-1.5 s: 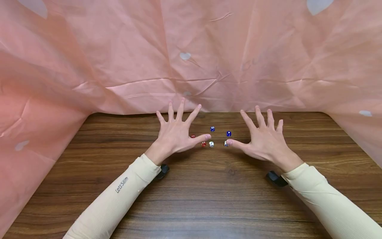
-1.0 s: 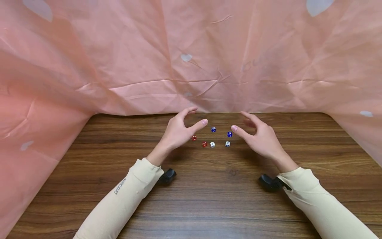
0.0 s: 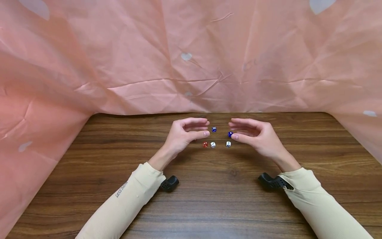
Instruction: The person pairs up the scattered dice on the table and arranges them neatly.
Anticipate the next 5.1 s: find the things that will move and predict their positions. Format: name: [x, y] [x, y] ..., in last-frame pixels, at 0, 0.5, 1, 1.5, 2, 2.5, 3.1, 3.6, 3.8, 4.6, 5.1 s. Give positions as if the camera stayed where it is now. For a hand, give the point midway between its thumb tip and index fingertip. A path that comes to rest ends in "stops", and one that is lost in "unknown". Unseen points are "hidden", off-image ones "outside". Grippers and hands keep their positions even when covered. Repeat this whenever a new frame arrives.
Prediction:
white die: [229, 144] [229, 144] [229, 144] [229, 144] [229, 144] [228, 144] [228, 144] [229, 147] [228, 151] [227, 161] [227, 161]
right hand: [236, 129] [236, 129] [235, 133] [234, 141] [232, 145] [231, 146] [232, 145] [231, 148] [231, 152] [230, 162] [230, 162]

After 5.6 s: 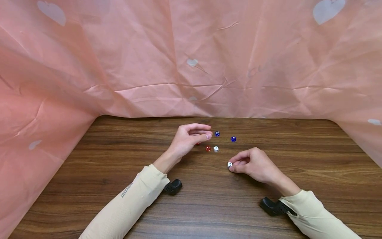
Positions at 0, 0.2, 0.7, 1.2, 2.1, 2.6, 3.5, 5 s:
left hand: [214, 132] [215, 132] [214, 136] [215, 139] [219, 142] [220, 144] [222, 147] [220, 149]

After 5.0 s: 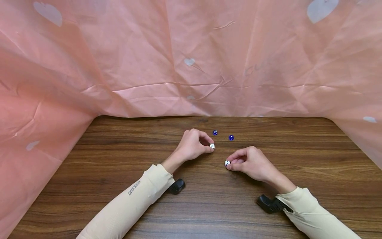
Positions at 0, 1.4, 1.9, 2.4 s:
white die: [213, 146] [221, 164] stops
left hand: [217, 148] [226, 165] stops

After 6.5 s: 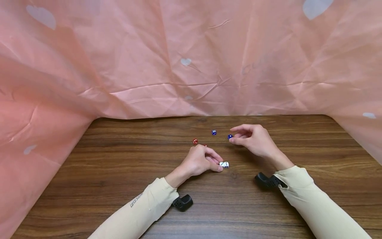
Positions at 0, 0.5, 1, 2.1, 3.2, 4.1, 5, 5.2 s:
blue die: [230, 137] [230, 137] [230, 136] [230, 137] [229, 137] [228, 139] [228, 148] [228, 149]
right hand: [234, 136] [233, 134] [232, 136] [232, 138] [232, 138] [231, 141] [230, 150] [231, 151]

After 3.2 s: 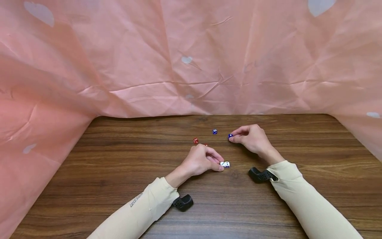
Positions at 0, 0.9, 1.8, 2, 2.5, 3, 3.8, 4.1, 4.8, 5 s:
blue die: [230, 136] [229, 139] [229, 147] [229, 148] [228, 150] [227, 153] stops
right hand: [233, 137] [233, 141] [232, 149] [232, 150] [231, 152] stops

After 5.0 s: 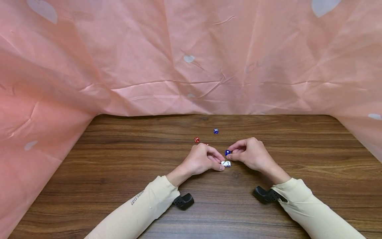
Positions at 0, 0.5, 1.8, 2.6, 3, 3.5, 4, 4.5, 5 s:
left hand: [228, 166] [228, 166] [228, 161] [224, 139] [221, 131] [219, 127] [220, 128] [221, 131] [221, 131]

